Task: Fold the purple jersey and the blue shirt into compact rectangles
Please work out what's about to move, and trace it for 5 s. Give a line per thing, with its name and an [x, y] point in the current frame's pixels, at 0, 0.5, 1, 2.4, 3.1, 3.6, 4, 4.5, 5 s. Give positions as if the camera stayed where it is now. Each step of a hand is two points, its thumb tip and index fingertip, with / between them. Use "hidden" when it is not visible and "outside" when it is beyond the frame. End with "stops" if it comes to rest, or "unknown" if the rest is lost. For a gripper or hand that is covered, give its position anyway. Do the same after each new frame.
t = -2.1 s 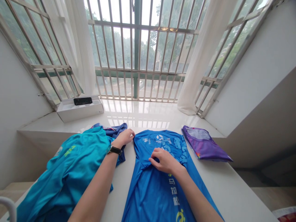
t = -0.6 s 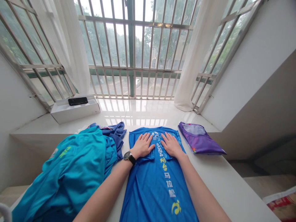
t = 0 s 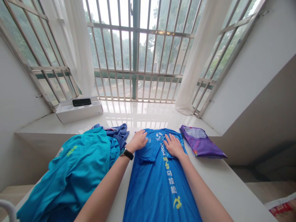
blue printed T-shirt: [160, 176] [162, 171] [161, 170] [161, 168] [162, 168] [163, 166] [163, 166] [165, 170] [165, 173]
left hand: [148, 140]/[148, 133] [139, 137]/[139, 134] [135, 133]/[136, 134] [148, 143]/[147, 142] [142, 148]/[144, 144] [140, 143]/[141, 144] [140, 140]/[139, 141] [144, 174]/[137, 166] [140, 171]/[135, 167]
right hand: [164, 141]/[166, 135] [154, 138]/[154, 137] [155, 136]/[154, 137] [154, 139]/[152, 138] [145, 142]/[143, 138] [140, 148]/[142, 139] stops

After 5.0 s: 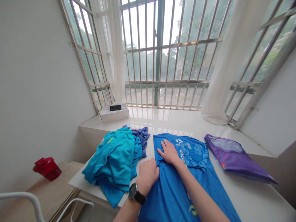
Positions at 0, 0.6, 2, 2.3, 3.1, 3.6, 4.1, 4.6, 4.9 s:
left hand: [158, 168]/[154, 165] [158, 156]/[156, 157] unknown

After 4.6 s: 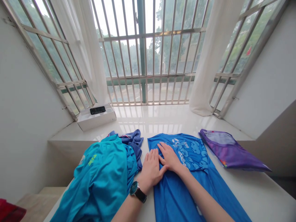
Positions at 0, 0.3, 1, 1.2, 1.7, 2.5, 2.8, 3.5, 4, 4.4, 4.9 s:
blue printed T-shirt: [186, 178] [186, 179] [183, 182] [179, 179] [177, 175] stops
left hand: [168, 166]/[158, 151] [169, 169]/[159, 152] [166, 163]/[161, 151] [163, 158]/[158, 147] unknown
right hand: [158, 154]/[158, 145] [160, 149]/[159, 141] [182, 153]/[184, 144] [180, 150]/[183, 142] [179, 148]/[182, 140] stops

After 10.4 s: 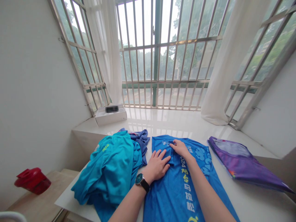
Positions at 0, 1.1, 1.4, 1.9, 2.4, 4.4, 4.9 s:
blue printed T-shirt: [182, 180] [183, 189] [186, 187] [185, 191] [186, 190] hidden [187, 197]
left hand: [170, 166]/[171, 157] [150, 151]/[153, 141] [153, 154]/[157, 147] [161, 161]/[163, 153] [161, 161]/[162, 151] unknown
right hand: [170, 144]/[171, 144] [158, 152]/[162, 145] [161, 149]/[165, 142] [163, 172]/[162, 171] outside unknown

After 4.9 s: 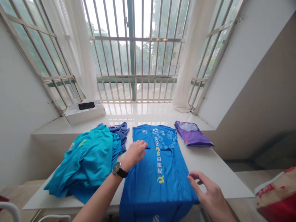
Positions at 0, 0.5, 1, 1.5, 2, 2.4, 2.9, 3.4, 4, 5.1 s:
blue printed T-shirt: [156, 165] [156, 164] [156, 163] [156, 161] [156, 162] [153, 164] [155, 160] [157, 158] [156, 161] [154, 162]
left hand: [145, 152]/[148, 149] [149, 142]/[149, 142] [154, 139]/[154, 140] [159, 131]/[159, 132] [157, 130]/[156, 128] [156, 141]/[151, 132] [161, 141]/[158, 134] [162, 141]/[159, 134] [152, 137]/[150, 130] [147, 136]/[142, 130]
right hand: [189, 179]/[189, 179] [162, 137]/[162, 140] [167, 138]/[166, 140] [168, 138]/[167, 139] [167, 138]/[168, 135] [159, 142]/[165, 136] [171, 133]/[168, 131] [173, 132]/[172, 133] [160, 138]/[164, 133] [157, 138]/[160, 132]

